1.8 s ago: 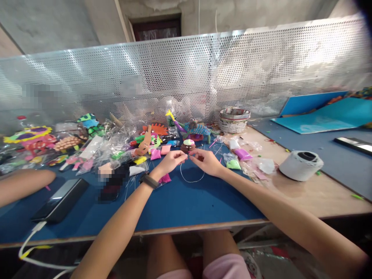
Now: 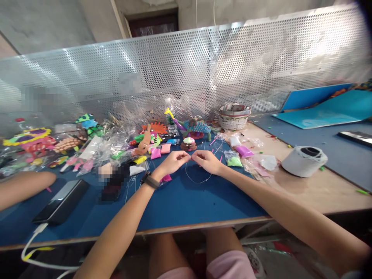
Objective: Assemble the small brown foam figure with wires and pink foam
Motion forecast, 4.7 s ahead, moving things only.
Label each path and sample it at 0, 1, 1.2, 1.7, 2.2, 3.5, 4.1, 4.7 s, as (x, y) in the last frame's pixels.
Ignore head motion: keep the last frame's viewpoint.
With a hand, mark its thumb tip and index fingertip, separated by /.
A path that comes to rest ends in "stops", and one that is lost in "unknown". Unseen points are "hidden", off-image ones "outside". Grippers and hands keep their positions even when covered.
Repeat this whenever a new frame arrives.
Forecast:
thin white wire loop: (198, 183) (194, 177) (190, 150) (188, 163) (188, 165) (192, 156) (193, 162) (194, 162)
left hand: (191, 157)/(191, 161) (191, 154)/(189, 160) (188, 151)/(189, 153) (186, 167)/(187, 167) (187, 167)/(186, 167) (189, 156)/(190, 156) stops
right hand: (193, 156)/(193, 163) (191, 154)/(192, 160) (194, 152)/(190, 151) (196, 164)/(189, 167) (197, 165)/(188, 170) (195, 156)/(192, 157) stops

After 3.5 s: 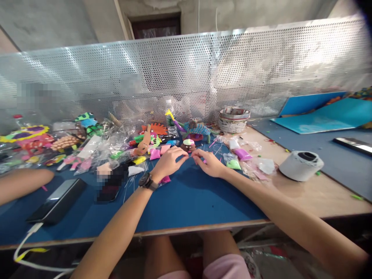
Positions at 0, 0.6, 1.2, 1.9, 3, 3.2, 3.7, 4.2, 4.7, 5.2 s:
thin white wire loop: (191, 157) (192, 163) (194, 164) (193, 165) (191, 152) (189, 159) (189, 165) stops
left hand: (189, 157)/(190, 158) (189, 156)/(192, 155) (189, 158)/(191, 157) (189, 159)/(192, 160) (189, 155)/(191, 154) (188, 162)/(189, 164) (186, 167)/(187, 167) (187, 167)/(187, 168) (189, 170)/(190, 169) (186, 164)/(187, 165)
right hand: (195, 158)/(192, 158) (193, 157)/(191, 155) (195, 158)/(192, 157) (195, 160)/(195, 160) (196, 155)/(192, 152) (194, 163)/(189, 162) (194, 170)/(189, 171) stops

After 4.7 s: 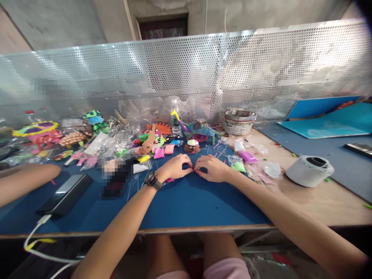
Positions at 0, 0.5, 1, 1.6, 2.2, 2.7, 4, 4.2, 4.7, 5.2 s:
thin white wire loop: (194, 167) (194, 166) (194, 162) (192, 164) (193, 164) (196, 164) (198, 152) (201, 150) (201, 150) (198, 159)
left hand: (193, 170)/(193, 169) (189, 165)/(191, 165) (192, 165)/(194, 166) (190, 166)/(185, 157) (191, 166)/(190, 154) (192, 166)/(189, 162) (192, 164)/(191, 161) (192, 163)/(192, 161) stops
right hand: (198, 172)/(196, 173) (198, 170)/(195, 171) (198, 164)/(196, 164) (197, 171)/(193, 171) (198, 168)/(194, 171) (201, 160)/(200, 159) (198, 163)/(196, 163) (199, 163)/(196, 164) stops

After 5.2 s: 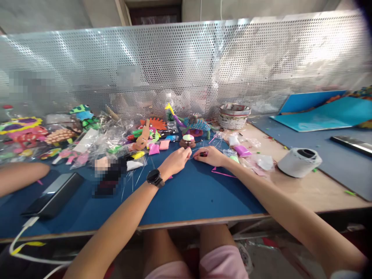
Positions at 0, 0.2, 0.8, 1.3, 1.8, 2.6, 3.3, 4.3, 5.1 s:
thin white wire loop: (194, 153) (192, 156) (196, 162) (196, 178) (196, 178) (196, 177) (194, 180) (195, 179) (192, 180)

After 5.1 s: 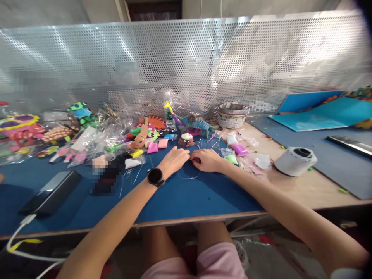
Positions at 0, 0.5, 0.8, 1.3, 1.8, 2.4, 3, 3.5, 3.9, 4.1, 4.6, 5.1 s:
thin white wire loop: (189, 178) (190, 179) (190, 179) (194, 178) (188, 177) (187, 159) (187, 160) (185, 156) (184, 145) (185, 153) (184, 160) (184, 161)
left hand: (184, 158)/(187, 162) (185, 157)/(187, 159) (186, 155)/(187, 157) (189, 152)/(188, 158) (190, 151)/(188, 156) (183, 160)/(185, 161) (186, 162)/(183, 162) stops
right hand: (195, 161)/(191, 161) (195, 160)/(191, 159) (193, 157)/(188, 155) (193, 152)/(192, 154) (190, 152)/(189, 156) (192, 160)/(191, 164) (190, 160)/(191, 161) (187, 161)/(192, 162) stops

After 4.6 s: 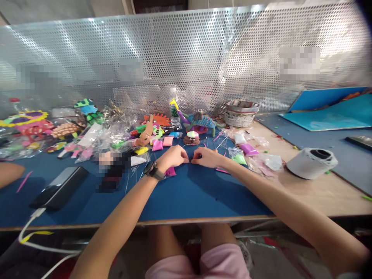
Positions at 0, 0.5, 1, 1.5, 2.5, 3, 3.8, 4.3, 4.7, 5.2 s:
thin white wire loop: (190, 159) (190, 160) (192, 153) (193, 177) (192, 168) (200, 165) (194, 158) (196, 162) (193, 164) (194, 165)
left hand: (189, 162)/(188, 162) (191, 163)/(187, 161) (191, 146)/(191, 148) (194, 148)/(193, 153) (192, 143)/(190, 149) (190, 142)/(191, 147) (182, 138)/(176, 147) (188, 141)/(181, 150) (191, 142)/(182, 150) (194, 144)/(181, 152)
right hand: (193, 161)/(195, 162) (193, 161)/(195, 163) (197, 148)/(194, 148) (198, 150)/(196, 152) (196, 146)/(197, 153) (203, 139)/(207, 146) (203, 140)/(202, 140) (201, 140)/(208, 150) (200, 141)/(205, 150) (198, 142)/(210, 152)

